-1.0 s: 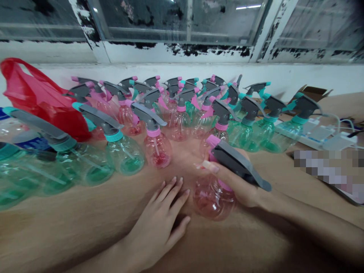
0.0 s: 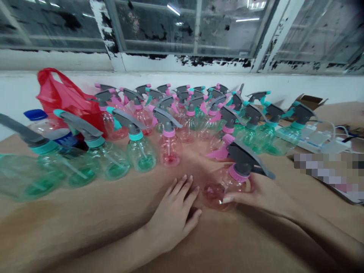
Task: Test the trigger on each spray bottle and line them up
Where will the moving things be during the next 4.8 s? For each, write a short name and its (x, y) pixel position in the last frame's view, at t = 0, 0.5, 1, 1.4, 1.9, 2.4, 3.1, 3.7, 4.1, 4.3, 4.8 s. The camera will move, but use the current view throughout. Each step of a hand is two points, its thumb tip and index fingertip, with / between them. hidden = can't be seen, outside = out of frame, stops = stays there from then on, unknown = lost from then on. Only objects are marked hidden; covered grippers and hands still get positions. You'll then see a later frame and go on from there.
pink spray bottle with grey head: (230, 179) (216, 161) (197, 140) (198, 137) stops
pink spray bottle with grey head: (224, 134) (224, 134) (224, 134) (224, 134) (228, 131) (252, 163) (288, 246) (278, 193) (255, 166) (249, 162) (249, 164)
left hand: (197, 211)/(199, 190) (201, 211)/(198, 191) (197, 211)/(199, 191) (193, 210)/(198, 190) (192, 204)/(197, 186) (203, 195)/(204, 172) (247, 261)/(237, 203) (204, 214)/(205, 186) (203, 210)/(205, 186) (202, 212)/(204, 186) (203, 212)/(204, 184)
right hand: (220, 194)/(219, 159) (215, 178)/(222, 160) (194, 148)/(199, 135) (209, 149)/(211, 133) (224, 138)/(231, 129) (235, 174)/(236, 161) (256, 245)/(241, 195) (233, 179)/(232, 171) (234, 176)/(223, 171) (225, 167)/(222, 169) (218, 167)/(222, 159)

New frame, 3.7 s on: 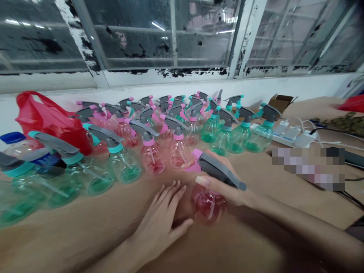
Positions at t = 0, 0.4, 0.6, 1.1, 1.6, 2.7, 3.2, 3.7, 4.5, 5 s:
pink spray bottle with grey head: (210, 191) (194, 163) (191, 159) (193, 161) (191, 161) (190, 164) (191, 166) (191, 164) stops
right hand: (196, 182)/(199, 175) (195, 180)/(193, 176) (189, 171)/(192, 174) (186, 172)/(191, 164) (187, 171)/(192, 165) (187, 171)/(196, 172) (190, 173)/(199, 170) (189, 175)/(191, 168) (190, 174)/(195, 168) unknown

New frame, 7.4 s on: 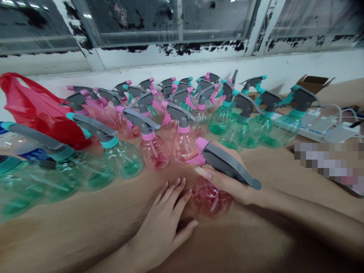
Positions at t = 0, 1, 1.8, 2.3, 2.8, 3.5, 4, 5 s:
pink spray bottle with grey head: (216, 183) (217, 184) (218, 186) (217, 187) (216, 160) (215, 136) (211, 132) (212, 134)
left hand: (193, 221)/(192, 194) (194, 222)/(193, 194) (194, 221)/(192, 195) (195, 220)/(191, 192) (194, 218)/(190, 192) (194, 218)/(195, 195) (214, 202)/(215, 182) (222, 190)/(222, 174)
right hand: (197, 173)/(209, 172) (197, 171)/(210, 172) (199, 173)/(210, 171) (203, 181)/(204, 167) unknown

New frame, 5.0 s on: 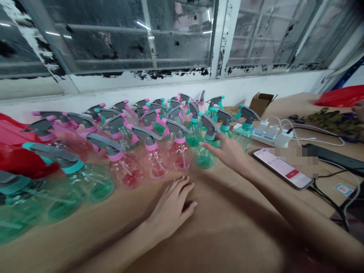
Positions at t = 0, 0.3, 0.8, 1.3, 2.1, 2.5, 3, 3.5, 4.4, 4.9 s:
green spray bottle with grey head: (207, 147) (210, 172) (141, 242) (126, 252) (132, 226) (138, 218) (137, 218) (137, 218) (131, 222) (140, 217)
left hand: (193, 203)/(194, 187) (191, 203)/(186, 180) (160, 272)/(146, 216) outside/(143, 220) (148, 255)/(144, 213) (147, 252)/(146, 216) stops
right hand: (202, 143)/(211, 142) (205, 172)/(213, 163) (121, 272)/(149, 223) (75, 261)/(84, 239) (118, 206)/(135, 204) (125, 201)/(127, 189) (124, 204)/(122, 186) (126, 203)/(123, 187) (117, 205)/(141, 202) (128, 200)/(127, 188)

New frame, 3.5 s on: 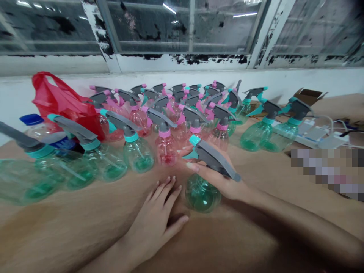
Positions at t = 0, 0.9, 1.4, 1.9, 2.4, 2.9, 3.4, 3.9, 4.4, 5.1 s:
right hand: (189, 167)/(186, 153) (189, 165)/(204, 168) (191, 165)/(187, 156) (191, 164)/(186, 155) (191, 164)/(187, 155) (189, 165)/(203, 167) (191, 165)/(191, 161) (192, 166)/(189, 157) (192, 166)/(189, 157) (192, 164)/(193, 162)

